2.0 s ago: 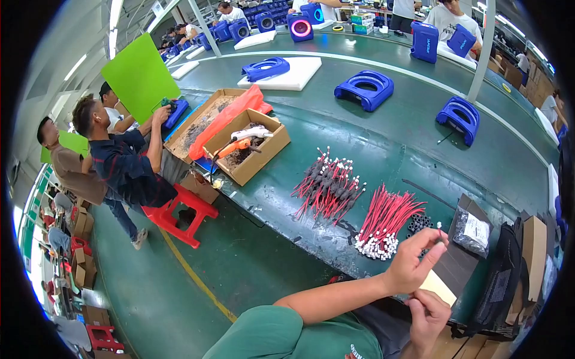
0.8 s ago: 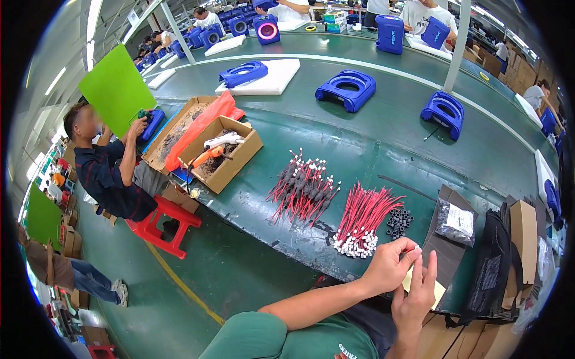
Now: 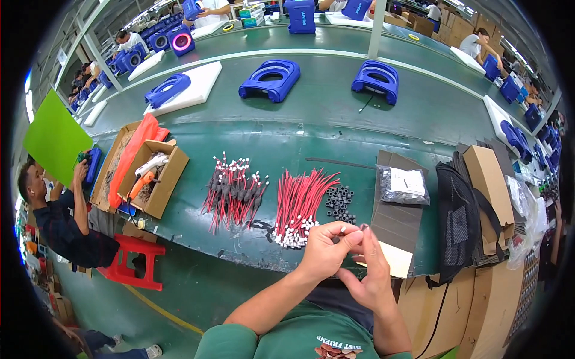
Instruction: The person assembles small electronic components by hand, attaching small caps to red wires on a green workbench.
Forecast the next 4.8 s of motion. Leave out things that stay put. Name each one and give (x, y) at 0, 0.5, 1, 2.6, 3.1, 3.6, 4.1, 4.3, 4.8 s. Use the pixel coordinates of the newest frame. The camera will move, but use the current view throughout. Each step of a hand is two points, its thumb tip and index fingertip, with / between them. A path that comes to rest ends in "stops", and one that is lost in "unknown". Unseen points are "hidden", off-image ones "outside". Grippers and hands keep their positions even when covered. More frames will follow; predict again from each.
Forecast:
left hand: (359, 233)/(362, 232) (355, 229)/(358, 233) (350, 227)/(355, 235) (378, 238)/(375, 244) (369, 230)/(365, 238) (380, 240)/(367, 243) (384, 223)/(382, 238) (374, 210)/(373, 233) (375, 219)/(377, 233)
right hand: (341, 267)/(367, 227) (347, 268)/(364, 233) (347, 266)/(362, 233) (396, 244)/(392, 223) (367, 263)/(374, 222) (380, 265)/(386, 220) (363, 282)/(381, 226) (352, 278)/(377, 230) (370, 269)/(375, 230)

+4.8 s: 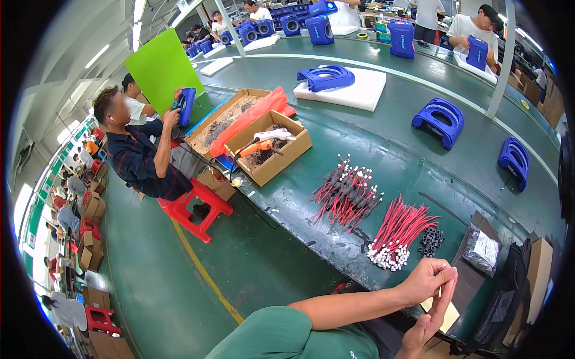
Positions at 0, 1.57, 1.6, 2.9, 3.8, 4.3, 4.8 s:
red wire with white connector and foam wrap: hidden (437, 277) (437, 277) (435, 280) (348, 181) hidden hidden
left hand: (455, 269)/(450, 282) (442, 281)/(444, 281) (442, 281)/(444, 281) (435, 272)/(436, 284) (359, 190)/(359, 170) (350, 184)/(355, 164) (318, 159)/(316, 151)
right hand: (423, 313)/(447, 279) (450, 318)/(443, 278) unknown

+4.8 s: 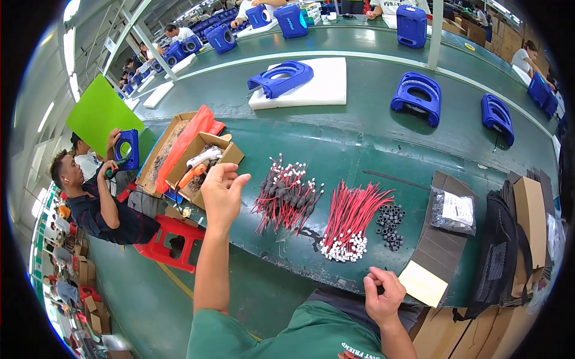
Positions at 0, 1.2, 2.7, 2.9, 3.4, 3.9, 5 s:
left hand: (243, 175)/(239, 167) (332, 252)/(333, 244) (362, 238)/(360, 233) (362, 235)/(360, 232) (363, 238)/(361, 233) (364, 232)/(359, 230) (384, 279)/(394, 274)
right hand: (368, 277)/(374, 269) (388, 285)/(389, 274) (361, 289)/(365, 276) (362, 289)/(365, 276) (361, 289)/(365, 275) (366, 284)/(367, 273) (398, 299)/(401, 290)

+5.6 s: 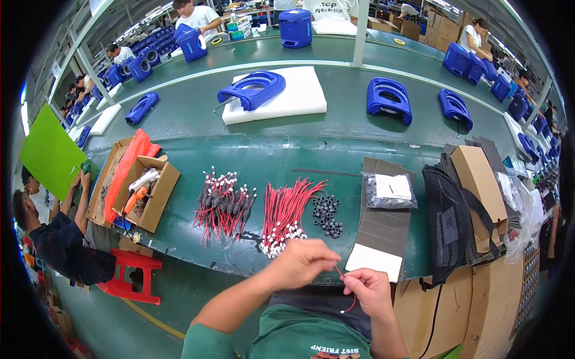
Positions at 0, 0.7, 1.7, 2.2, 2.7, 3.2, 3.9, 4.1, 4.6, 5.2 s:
red wire with white connector: (347, 285) (347, 284) (341, 265) (337, 267) (346, 265) (357, 268) (354, 263) (352, 269) (352, 266) (354, 260)
small black ring cap: hidden hidden (338, 250) (336, 252) (341, 264) (345, 277) (343, 273) (343, 272) (342, 268) (345, 267)
left hand: (328, 260)/(334, 254) (314, 224)/(310, 220) (333, 251)/(339, 239) (331, 249)/(339, 235) (339, 266)/(347, 263) (341, 275)/(343, 274) (338, 270)/(338, 269) (336, 267)/(338, 267) (335, 262)/(337, 263) (338, 265)/(339, 260)
right hand: (348, 278)/(345, 277) (352, 283)/(350, 280) (343, 275)/(347, 271) (340, 276)/(343, 272) (349, 269)/(350, 259) (384, 245)/(383, 234) (382, 250)/(379, 238) (375, 262)/(371, 253) (354, 278)/(356, 273) (352, 272)/(356, 270)

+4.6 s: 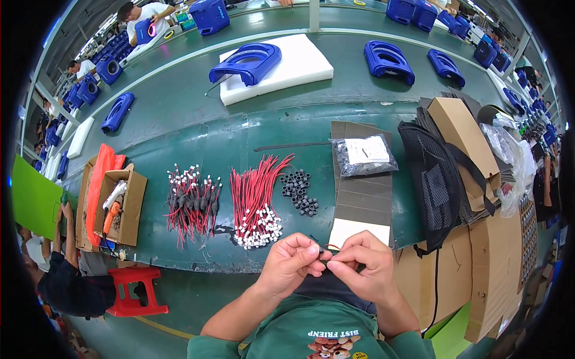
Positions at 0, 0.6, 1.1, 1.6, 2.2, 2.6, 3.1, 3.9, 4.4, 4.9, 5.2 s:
red wire with white connector: (331, 249) (332, 242) (332, 241) (333, 242) (335, 251) (330, 250) (337, 266) (334, 259) (336, 255) (338, 262) (334, 256)
small black ring cap: (321, 252) (323, 250) (325, 250) (327, 249) (327, 252) (327, 251) (328, 253) (331, 257) (334, 261) (337, 263) (335, 256)
left hand: (311, 247)/(314, 247) (316, 249)/(316, 243) (319, 253)/(321, 243) (319, 248)/(325, 243) (320, 251)/(328, 248) (323, 249)/(331, 248) (329, 257)/(337, 261) (328, 254)/(337, 259) (329, 258)/(337, 263) (333, 273)/(333, 280) (323, 258)/(322, 258)
right hand: (334, 262)/(335, 257) (332, 256)/(336, 253) (332, 258)/(336, 250) (330, 259)/(334, 251) (335, 258)/(343, 240) (329, 261)/(341, 247) (339, 241)/(336, 243) (345, 245)/(335, 240) (353, 234)/(345, 235) (348, 240)/(344, 247) (362, 245)/(358, 250)

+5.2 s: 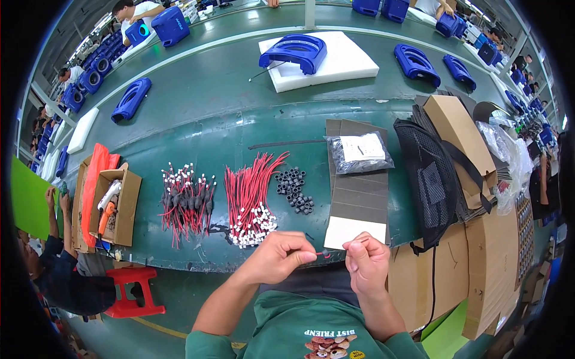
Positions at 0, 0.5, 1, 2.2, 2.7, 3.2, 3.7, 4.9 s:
red wire with white connector: (325, 254) (337, 234) (335, 232) (338, 231) (339, 230) (340, 232) (336, 223) (332, 224)
small black ring cap: (326, 254) (335, 239) (334, 231) (338, 232) (338, 232) (340, 233) hidden hidden
dark gray adhesive foam strip: hidden (371, 212) (371, 212) (345, 209) (351, 216) (383, 242) (351, 229) (341, 230)
left hand: (314, 256)/(313, 256) (333, 245)/(349, 239) (337, 236)/(341, 236) (340, 236)/(343, 241) (341, 237)/(344, 240) (344, 237)/(349, 233) (343, 238)/(341, 225) (334, 229)/(343, 229)
right hand: (353, 244)/(349, 248) (340, 255)/(341, 253) (345, 214)/(342, 205) (342, 208)/(344, 205) (358, 232)/(359, 228) (380, 230)/(386, 223) (350, 227)/(370, 223) (353, 231)/(367, 226)

